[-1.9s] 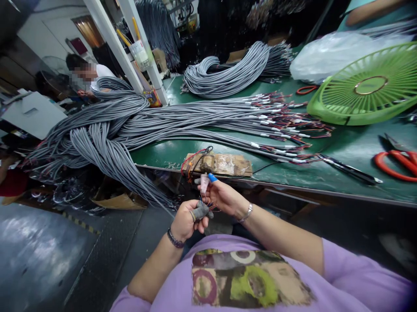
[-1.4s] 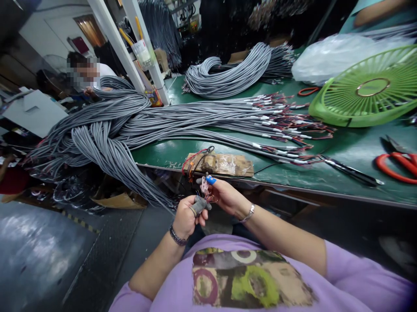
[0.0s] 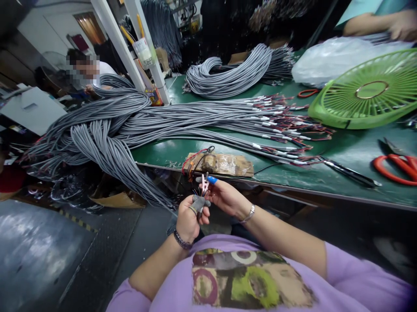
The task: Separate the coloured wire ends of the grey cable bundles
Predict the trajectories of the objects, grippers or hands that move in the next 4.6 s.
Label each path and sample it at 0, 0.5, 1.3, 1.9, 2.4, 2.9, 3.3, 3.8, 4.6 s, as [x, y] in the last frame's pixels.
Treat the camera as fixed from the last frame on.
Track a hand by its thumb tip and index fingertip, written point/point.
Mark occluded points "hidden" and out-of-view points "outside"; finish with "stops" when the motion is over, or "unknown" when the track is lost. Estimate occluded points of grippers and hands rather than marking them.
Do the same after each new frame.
left hand: [203, 197]/[206, 204] [205, 195]/[207, 203] [211, 207]/[209, 213] [205, 203]/[207, 211] [205, 203]/[205, 211] [208, 197]/[207, 204] [209, 198]/[208, 205] [208, 199]/[207, 206] [203, 202]/[203, 209]
right hand: [207, 177]/[203, 182] [207, 171]/[202, 180] [207, 203]/[211, 205] [206, 201]/[212, 204] [212, 177]/[206, 190] [209, 174]/[206, 185] [209, 174]/[206, 185] [207, 185]/[203, 192] [211, 183]/[210, 190]

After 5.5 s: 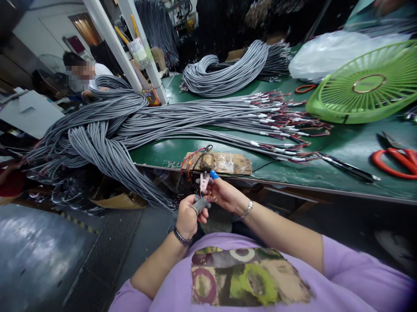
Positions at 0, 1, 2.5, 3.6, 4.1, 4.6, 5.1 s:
right hand: [209, 170]/[202, 183] [204, 201]/[209, 203] [211, 178]/[204, 191] [209, 175]/[209, 183] [206, 171]/[202, 181] [205, 197]/[205, 201] [211, 197]/[211, 200]

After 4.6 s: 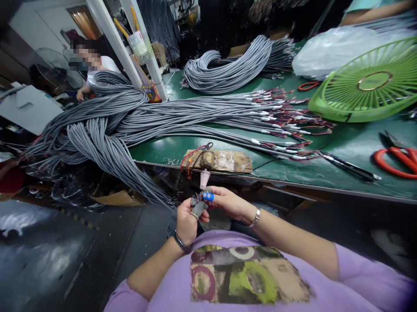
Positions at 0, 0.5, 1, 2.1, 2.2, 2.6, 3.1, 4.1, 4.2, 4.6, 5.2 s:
left hand: [204, 203]/[204, 207] [209, 203]/[208, 208] [207, 204]/[207, 209] [203, 195]/[204, 200] [204, 194]/[205, 200] [205, 196]/[206, 202] [203, 195]/[203, 199] [201, 196]/[202, 201] [200, 194]/[202, 199] [202, 193]/[203, 198] [200, 197]/[201, 203]
right hand: [204, 195]/[204, 198] [211, 195]/[210, 198] [203, 200]/[208, 202] [207, 171]/[202, 182] [205, 170]/[201, 181] [208, 168]/[200, 181] [205, 173]/[201, 182] [204, 174]/[201, 181] [205, 174]/[201, 183] [207, 171]/[200, 178] [207, 170]/[200, 179]

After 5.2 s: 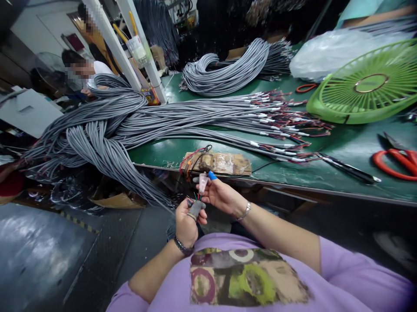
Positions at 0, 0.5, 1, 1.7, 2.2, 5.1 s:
right hand: [207, 173]/[199, 182] [208, 176]/[202, 185] [207, 174]/[201, 181] [205, 177]/[200, 182] [206, 173]/[200, 179] [279, 164]/[276, 164]

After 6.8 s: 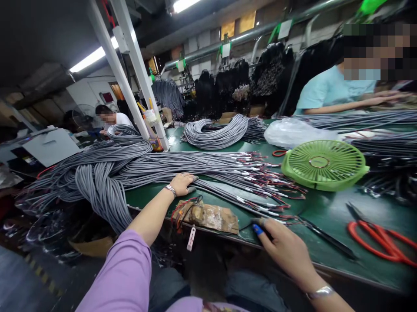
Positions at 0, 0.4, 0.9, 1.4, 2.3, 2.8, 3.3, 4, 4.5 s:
grey cable bundle with white sleeves and coloured wire ends: [233, 198] [233, 198] [241, 200] [230, 186] [147, 221] [172, 266] [197, 305] [145, 281] [155, 280]
left hand: [195, 190]/[197, 178] [201, 191]/[200, 181] [196, 191]/[200, 184] [190, 184]/[191, 181] [151, 254]/[143, 268] [154, 284]/[157, 285] outside/[207, 309] [156, 284]/outside [170, 289]/[179, 302]
right hand: [258, 227]/[256, 227] [257, 228]/[256, 227] [260, 227]/[255, 223] [256, 228]/[255, 227] [208, 246]/[207, 230] [165, 252]/[166, 244] outside/[167, 293] [164, 283]/[164, 280] [165, 277]/[169, 281]

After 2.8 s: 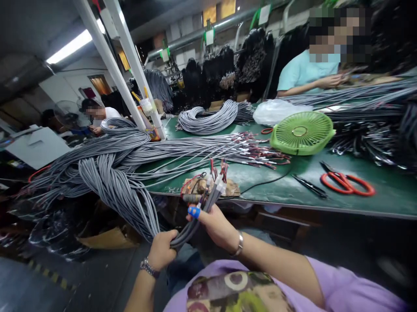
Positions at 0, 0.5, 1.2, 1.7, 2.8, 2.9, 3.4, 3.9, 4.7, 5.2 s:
grey cable bundle with white sleeves and coloured wire ends: [199, 217] [226, 240] [176, 240] [183, 239] [190, 232] [190, 232] [197, 234] [182, 235] [184, 231] [187, 229]
left hand: [177, 247]/[179, 247] [222, 262]/[226, 250] [181, 242]/[188, 266] [193, 244]/[201, 254] [201, 236]/[204, 246] [206, 241]/[206, 248] [212, 252]/[212, 255] [189, 231]/[196, 232] [198, 230]/[199, 236] [200, 233]/[202, 242]
right hand: [190, 209]/[188, 207] [203, 251]/[195, 240] [188, 240]/[186, 240] [187, 236]/[190, 240] [198, 231]/[198, 231] [196, 234]/[197, 235] [195, 232]/[197, 234] [198, 234]/[199, 231] [197, 230]/[202, 230] [198, 228]/[201, 231]

